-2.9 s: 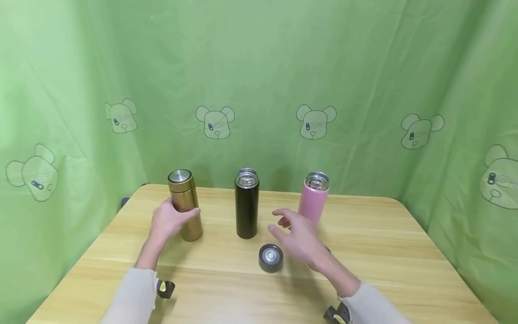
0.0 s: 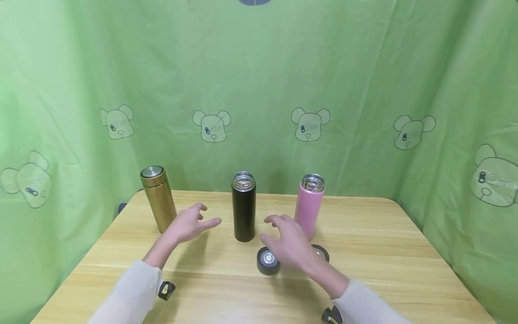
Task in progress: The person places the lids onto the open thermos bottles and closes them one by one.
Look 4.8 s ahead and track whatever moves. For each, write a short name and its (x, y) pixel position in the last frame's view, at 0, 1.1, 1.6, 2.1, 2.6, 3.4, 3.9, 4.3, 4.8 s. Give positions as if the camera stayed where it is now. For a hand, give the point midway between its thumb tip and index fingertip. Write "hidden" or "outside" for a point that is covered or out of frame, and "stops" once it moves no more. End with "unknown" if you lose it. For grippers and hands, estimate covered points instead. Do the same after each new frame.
black thermos lid: (268, 260) (268, 260) (264, 260) (266, 253) (269, 247) (272, 239) stops
left hand: (226, 214) (243, 237) (241, 233) (239, 223) (229, 207) (243, 194) (252, 195) (257, 194) (262, 200)
right hand: (275, 226) (270, 252) (273, 256) (274, 249) (277, 243) (281, 236) stops

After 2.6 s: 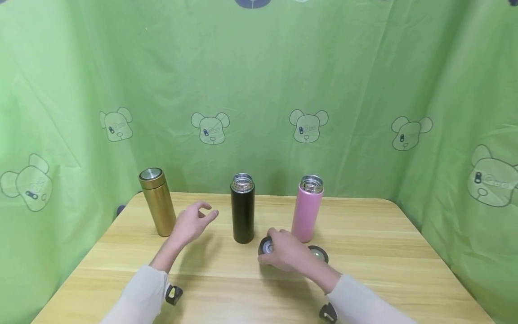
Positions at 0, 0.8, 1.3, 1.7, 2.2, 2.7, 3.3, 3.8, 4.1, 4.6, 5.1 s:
black thermos bottle: (243, 209) (243, 209) (243, 209) (243, 209) (244, 209) (243, 210) (247, 222) (255, 232) stops
black thermos lid: (268, 248) (270, 241) (272, 241) (273, 240) (273, 240) (273, 240) (279, 238) (284, 238) (285, 237) (284, 230) (283, 220)
left hand: (228, 209) (241, 195) (250, 197) (256, 195) (261, 201) (261, 203) (265, 213) (274, 223) (275, 224) stops
right hand: (276, 245) (280, 238) (282, 239) (282, 239) (282, 240) (282, 239) (289, 238) (293, 238) (294, 238) (293, 232) (293, 220)

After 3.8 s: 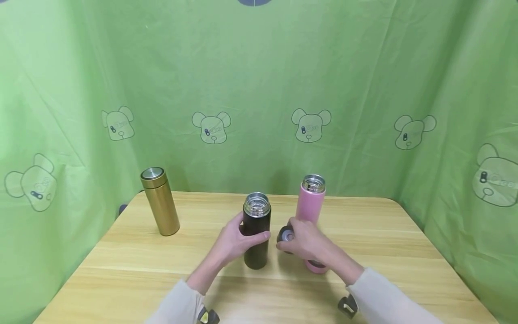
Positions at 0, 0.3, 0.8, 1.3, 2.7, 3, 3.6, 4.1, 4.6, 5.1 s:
black thermos lid: (286, 238) (287, 237) (286, 230) (286, 220) (288, 209) (289, 202) (286, 194) (277, 190) (271, 188) (259, 192)
right hand: (295, 238) (296, 238) (295, 232) (295, 219) (294, 203) (294, 197) (298, 189) (290, 184) (281, 186) (269, 191)

